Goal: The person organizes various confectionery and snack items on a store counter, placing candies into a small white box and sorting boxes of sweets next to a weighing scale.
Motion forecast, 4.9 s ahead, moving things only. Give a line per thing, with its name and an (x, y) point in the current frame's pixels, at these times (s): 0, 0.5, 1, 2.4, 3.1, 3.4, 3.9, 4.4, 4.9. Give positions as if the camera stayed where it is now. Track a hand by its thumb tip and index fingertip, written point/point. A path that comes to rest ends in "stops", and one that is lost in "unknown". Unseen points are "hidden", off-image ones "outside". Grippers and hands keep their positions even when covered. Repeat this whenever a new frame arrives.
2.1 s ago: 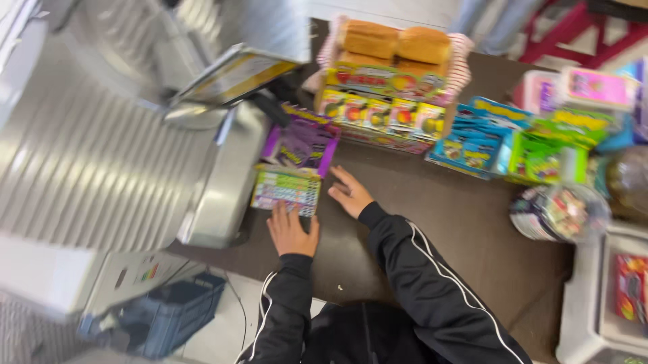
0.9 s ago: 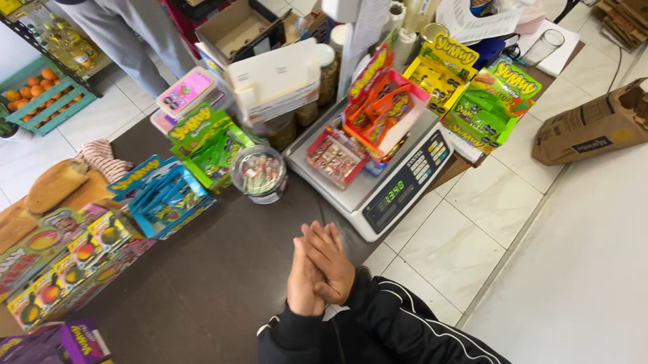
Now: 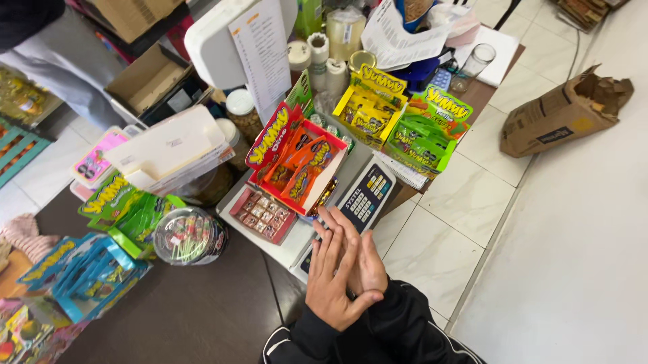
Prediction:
green Mentitas display box: (326, 126) (326, 126) (326, 126) (335, 124) (340, 126) (345, 124) (401, 90) (418, 93) (408, 112)
red Yummy Dino gummy box: (299, 162) (299, 162) (299, 162) (298, 160) (294, 168) (297, 162) (339, 122) (339, 124) (333, 130)
bunch of round green mint packs: hidden (332, 126) (332, 126) (340, 131) (344, 132) (346, 128) (403, 95) (419, 98) (409, 118)
left hand: (382, 294)/(355, 238) (400, 216)/(388, 187) (409, 152)/(400, 142) (326, 188)/(315, 194) (321, 202)/(314, 209) (324, 197)/(317, 202) (354, 158)/(350, 166) (355, 152)/(347, 165) (357, 152)/(341, 162)
right hand: (368, 233)/(330, 209) (400, 184)/(367, 172) (446, 135)/(444, 139) (352, 124)/(365, 133) (354, 113)/(348, 115) (359, 111)/(351, 112) (414, 81)/(394, 83) (431, 87)/(412, 88) (422, 106)/(403, 105)

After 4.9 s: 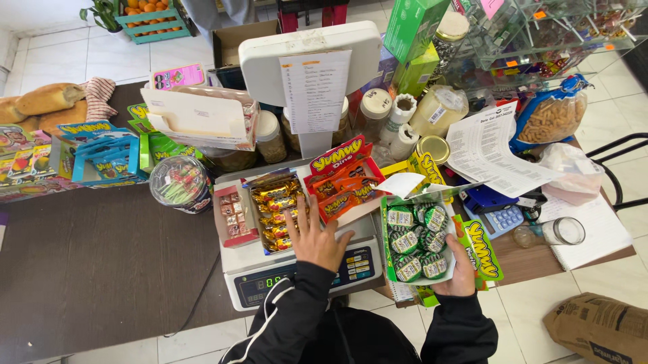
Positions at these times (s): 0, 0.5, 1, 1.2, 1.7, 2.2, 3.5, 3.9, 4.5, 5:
green Mentitas display box: (418, 236) (298, 267) (173, 283) (169, 293) (138, 304) (103, 275) (40, 253) (18, 259) (68, 256) (64, 260)
bunch of round green mint packs: (417, 241) (297, 270) (169, 289) (167, 300) (133, 313) (91, 285) (5, 248) outside outside outside
left hand: (355, 228)/(336, 225) (234, 295)/(239, 242) (154, 288)/(153, 250) (155, 293)/(155, 261) (127, 299)/(139, 275) (84, 289)/(95, 275) (30, 257)/(66, 261) (13, 261)/(73, 275) (54, 313)/(54, 278) (90, 293)/(97, 275)
right hand: (447, 236)/(433, 220) (336, 258)/(326, 242) (222, 273)/(232, 252) (214, 265)/(237, 252) (169, 271)/(177, 250) (144, 261)/(156, 254) (54, 218)/(106, 233) (31, 222)/(90, 229) (145, 244)/(159, 240) (99, 241)/(132, 227)

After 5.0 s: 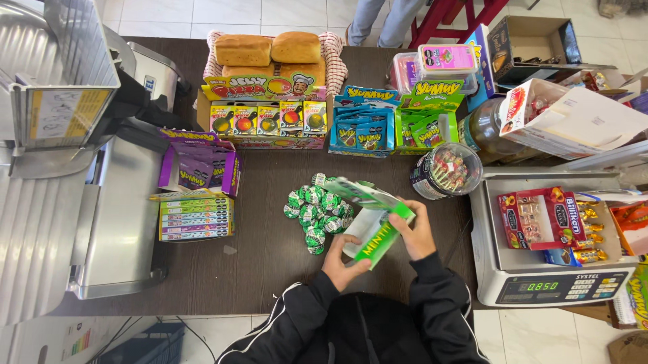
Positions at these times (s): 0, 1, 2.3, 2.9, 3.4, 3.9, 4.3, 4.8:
green Mentitas display box: (375, 227) (339, 223) (366, 233) (366, 237) (400, 239) (419, 293) (483, 335) (564, 328)
left hand: (372, 262)/(359, 242) (310, 245)/(343, 235) (353, 248)/(344, 238) (343, 251)/(332, 243) (339, 224)/(333, 212) (403, 267)/(391, 230) (471, 300)/(469, 293) (531, 299)/(518, 280)
right hand: (390, 214)/(404, 203) (358, 199)/(356, 188) (379, 214)/(390, 207) (381, 219)/(387, 216) (412, 227)/(417, 226) (436, 264)/(435, 259) (501, 309)/(497, 293) outside/(586, 327)

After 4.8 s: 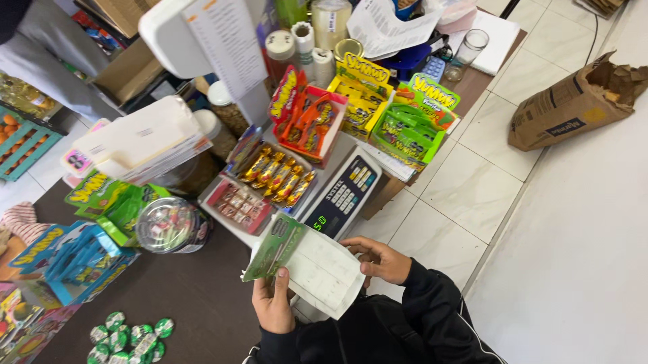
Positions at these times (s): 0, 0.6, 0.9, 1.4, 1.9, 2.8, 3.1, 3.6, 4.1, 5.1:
green Mentitas display box: (314, 268) (377, 216) (390, 178) (378, 104) (368, 93) stops
blue Dos Corazones box: (275, 174) (275, 174) (275, 174) (275, 174) (275, 174) (281, 173) (284, 173) (290, 172) (251, 232) (147, 344)
bunch of gold-wrapped chocolates: (276, 175) (276, 175) (276, 175) (276, 175) (276, 175) (282, 176) (287, 174) (297, 172) (276, 236) (174, 329)
left hand: (281, 270)/(274, 258) (349, 220)/(325, 194) (358, 192)/(329, 171) (368, 168)/(351, 160) (366, 175)/(358, 172) (293, 228)/(293, 226) (279, 249)/(283, 245) (269, 242)/(265, 230) (228, 257)/(188, 240) (147, 355)/(173, 326)
right hand: (361, 266)/(340, 243) (411, 214)/(398, 202) (422, 182)/(415, 173) (406, 103)/(401, 105) (398, 93)/(399, 85) (311, 174)/(317, 168) (322, 175)/(318, 168) (337, 183)/(331, 171) (324, 219)/(314, 203) (152, 288)/(155, 303)

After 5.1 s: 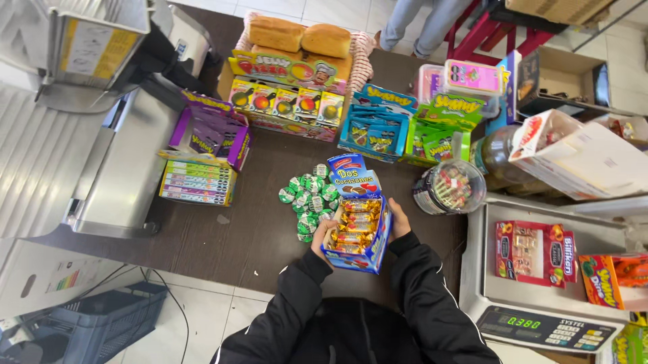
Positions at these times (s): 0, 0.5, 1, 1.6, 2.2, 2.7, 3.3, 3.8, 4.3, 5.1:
blue Dos Corazones box: (357, 222) (341, 202) (336, 186) (339, 185) (396, 222) (394, 207) (447, 240) (616, 343) (610, 335) (572, 291)
bunch of gold-wrapped chocolates: (355, 225) (330, 198) (307, 173) stops
left hand: (354, 230)/(374, 232) (326, 200)/(358, 208) (303, 209)/(339, 218) (316, 202)/(354, 217) (366, 237)/(362, 220) (390, 230)/(361, 212) (428, 275)/(402, 236) (582, 363)/(558, 313) (583, 356)/(551, 310) (553, 343)/(529, 328)
right hand: (390, 194)/(366, 197) (361, 172)/(354, 185) (339, 155)/(360, 161) (335, 150)/(359, 146) (432, 221)/(434, 204) (413, 222)/(422, 208) (620, 344)/(601, 330) outside outside outside

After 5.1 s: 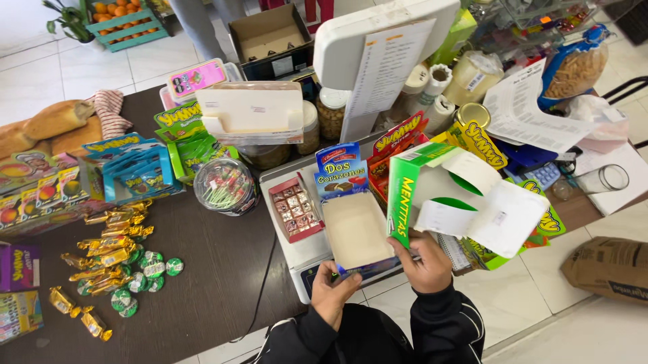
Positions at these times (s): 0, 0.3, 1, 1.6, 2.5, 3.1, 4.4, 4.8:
green Mentitas display box: (451, 200) (441, 200) (233, 260) (192, 298) (210, 263) (206, 265) (205, 241) (205, 241)
blue Dos Corazones box: (353, 220) (340, 191) stops
left hand: (359, 276)/(339, 274) (344, 251)/(358, 252) (196, 323)/(197, 261) (164, 307)/(184, 281) (180, 264)/(192, 259) (158, 285)/(143, 270) (164, 273)/(154, 266) (147, 276)/(147, 274)
right hand: (390, 241)/(403, 246) (389, 251)/(396, 248) (218, 339)/(218, 325) (180, 293)/(167, 245) (199, 243)/(215, 218) (200, 269)/(233, 257) (190, 266)/(186, 251) (156, 275)/(156, 270)

